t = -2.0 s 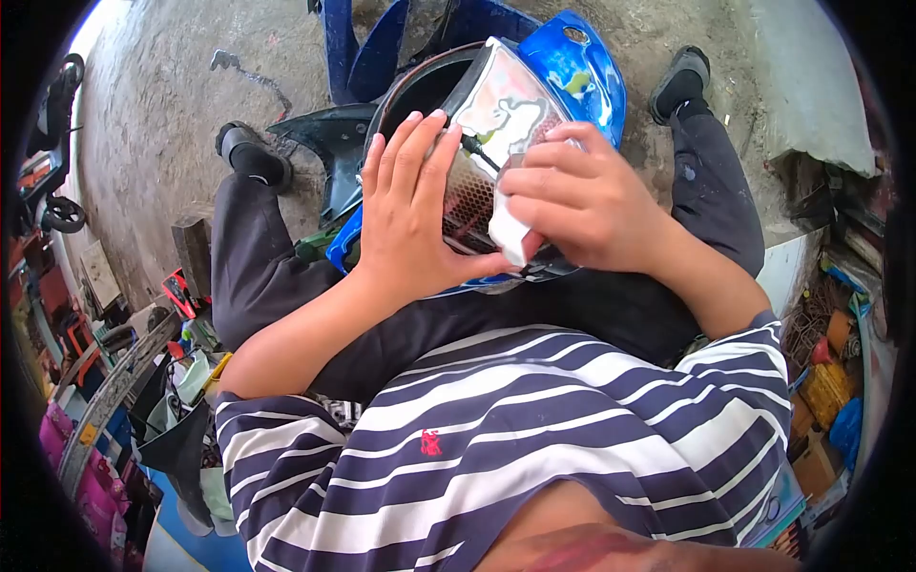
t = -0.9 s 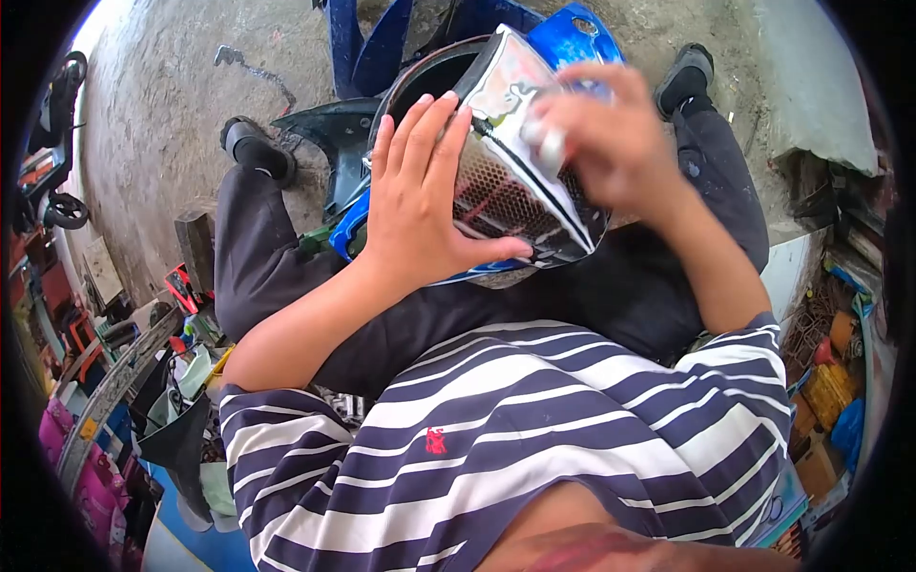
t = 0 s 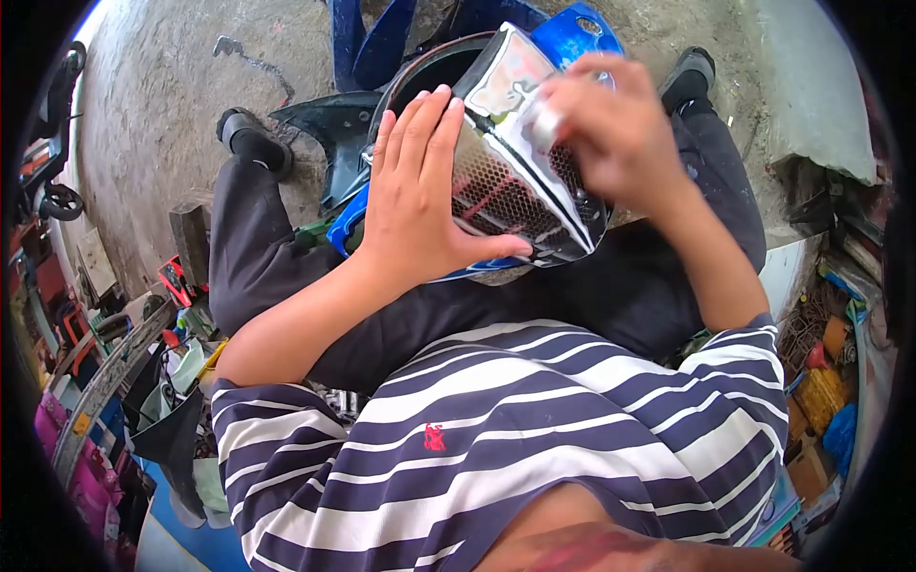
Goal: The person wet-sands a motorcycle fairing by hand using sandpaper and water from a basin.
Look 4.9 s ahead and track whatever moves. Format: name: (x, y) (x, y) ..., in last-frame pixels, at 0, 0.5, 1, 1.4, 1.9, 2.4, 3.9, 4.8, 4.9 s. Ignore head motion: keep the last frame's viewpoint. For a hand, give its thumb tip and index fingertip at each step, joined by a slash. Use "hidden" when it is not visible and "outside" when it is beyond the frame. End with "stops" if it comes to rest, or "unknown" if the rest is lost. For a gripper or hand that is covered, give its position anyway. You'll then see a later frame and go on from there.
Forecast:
folded red-brown and white sandpaper: (545, 126) (565, 98) (562, 114) (530, 132) (571, 85) (563, 96) (541, 126) (543, 136) (574, 86)
right hand: (563, 142)/(541, 126) (564, 129)/(549, 109) (569, 121)/(555, 101) (553, 136)/(535, 119) (567, 113)/(558, 104) (576, 102)/(560, 93) (560, 123)/(536, 110) (563, 111)/(541, 100) (572, 98)/(555, 81)

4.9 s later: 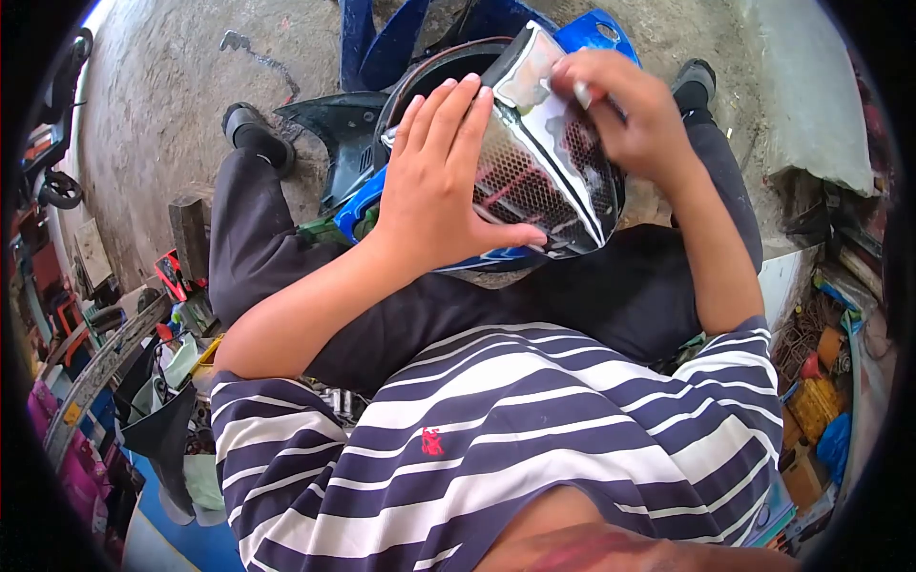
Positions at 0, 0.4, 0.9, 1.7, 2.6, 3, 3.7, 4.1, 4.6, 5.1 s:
folded red-brown and white sandpaper: (581, 92) (558, 133) (580, 90) (577, 93) (577, 95) (573, 102) (573, 121) (588, 88) (595, 84) (582, 106)
right hand: (579, 103)/(563, 86) (564, 115)/(547, 110) (582, 99)/(559, 86) (586, 94)/(562, 78) (588, 90)/(573, 77) (580, 106)/(556, 87) (586, 110)/(569, 102) (586, 107)/(565, 86) (602, 94)/(584, 86) (592, 103)/(574, 87)

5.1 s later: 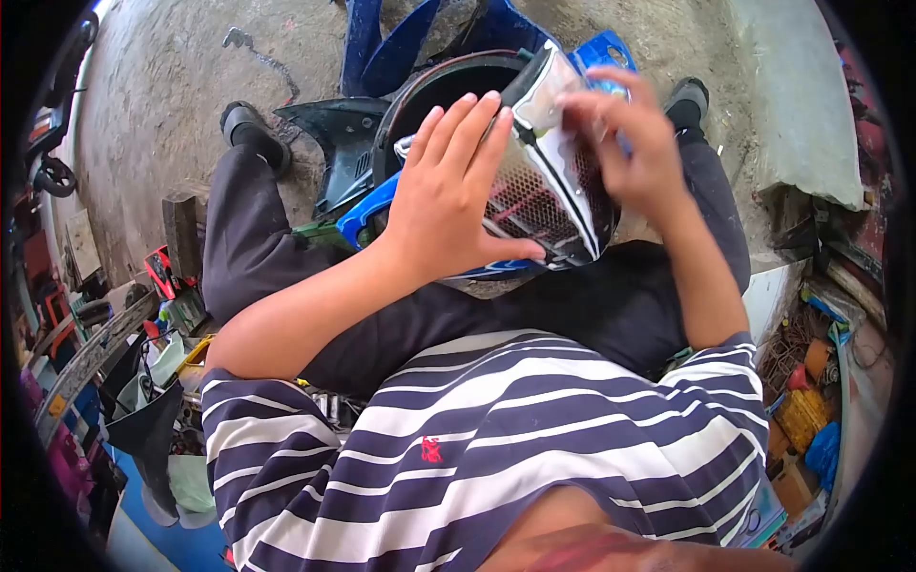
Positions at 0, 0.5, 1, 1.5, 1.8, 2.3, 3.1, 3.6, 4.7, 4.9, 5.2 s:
folded red-brown and white sandpaper: (581, 120) (566, 116) (540, 153) (545, 147) (536, 171) (570, 99) (578, 85) (546, 137) (550, 123) (574, 89) (575, 86)
right hand: (591, 117)/(575, 102) (585, 115)/(570, 97) (575, 134)/(556, 119) (570, 140)/(555, 125) (567, 147)/(546, 132) (587, 125)/(566, 106) (588, 114)/(572, 98) (575, 129)/(561, 112) (568, 145)/(555, 124) (582, 125)/(569, 106) (582, 126)/(572, 106)

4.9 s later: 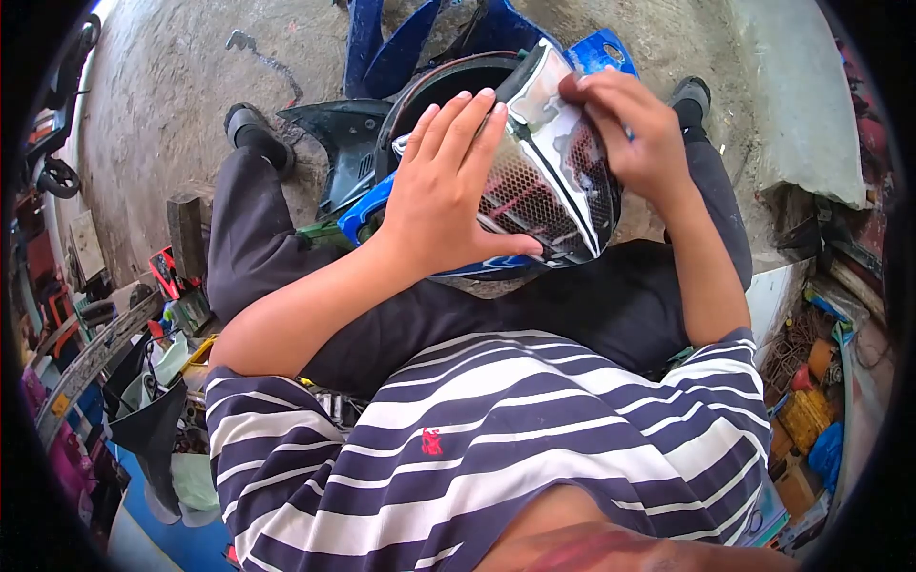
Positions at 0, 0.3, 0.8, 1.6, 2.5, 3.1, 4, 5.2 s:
folded red-brown and white sandpaper: (572, 89) (573, 86) (548, 132) (540, 161) (537, 157) (534, 154) (556, 115) (577, 88)
right hand: (581, 125)/(568, 106) (581, 126)/(571, 106) (574, 135)/(563, 120) (567, 150)/(552, 130) (567, 148)/(551, 132) (564, 149)/(553, 130) (580, 132)/(563, 113) (594, 121)/(578, 101)

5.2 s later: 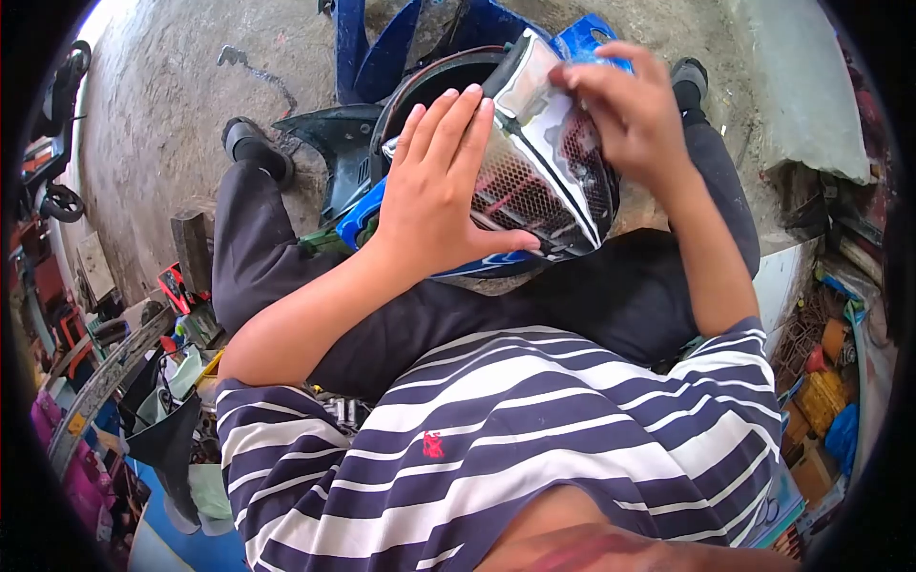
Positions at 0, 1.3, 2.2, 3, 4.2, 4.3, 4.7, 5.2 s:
folded red-brown and white sandpaper: (563, 77) (536, 147) (536, 140) (561, 90) (560, 89) (522, 136) (559, 78) (564, 82)
right hand: (583, 110)/(564, 91) (563, 139)/(546, 130) (563, 126)/(552, 113) (571, 112)/(555, 93) (576, 110)/(555, 91) (563, 129)/(537, 109) (576, 117)/(552, 89) (577, 110)/(556, 88)

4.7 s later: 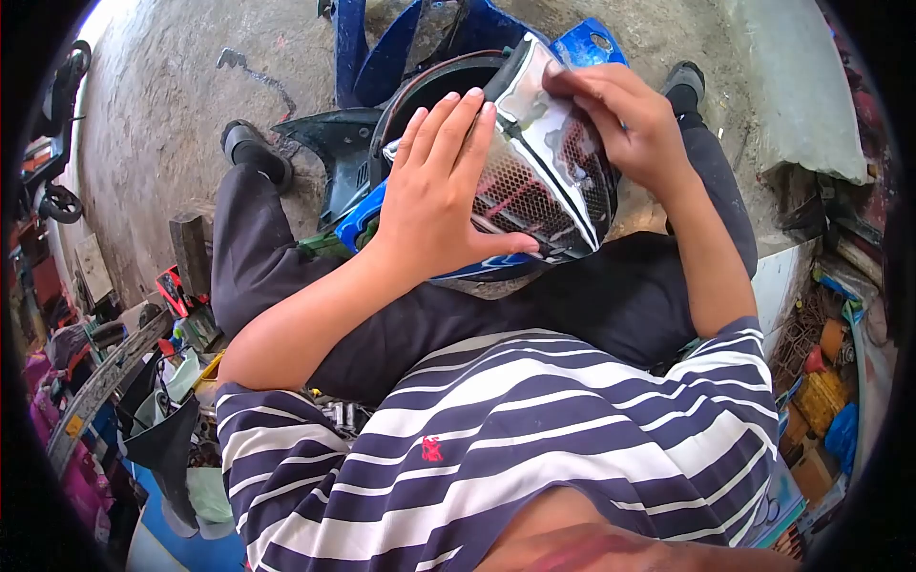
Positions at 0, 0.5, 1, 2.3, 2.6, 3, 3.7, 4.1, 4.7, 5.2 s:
folded red-brown and white sandpaper: (558, 82) (563, 86) (554, 97) (555, 109) (556, 96) (545, 97) (553, 90) (534, 132) (526, 145) (560, 83)
right hand: (574, 120)/(551, 93) (576, 113)/(555, 91) (572, 119)/(553, 99) (564, 124)/(546, 101) (573, 117)/(558, 92) (561, 131)/(544, 105) (567, 123)/(546, 95) (555, 149)/(533, 125) (554, 151)/(525, 122) (570, 121)/(546, 95)

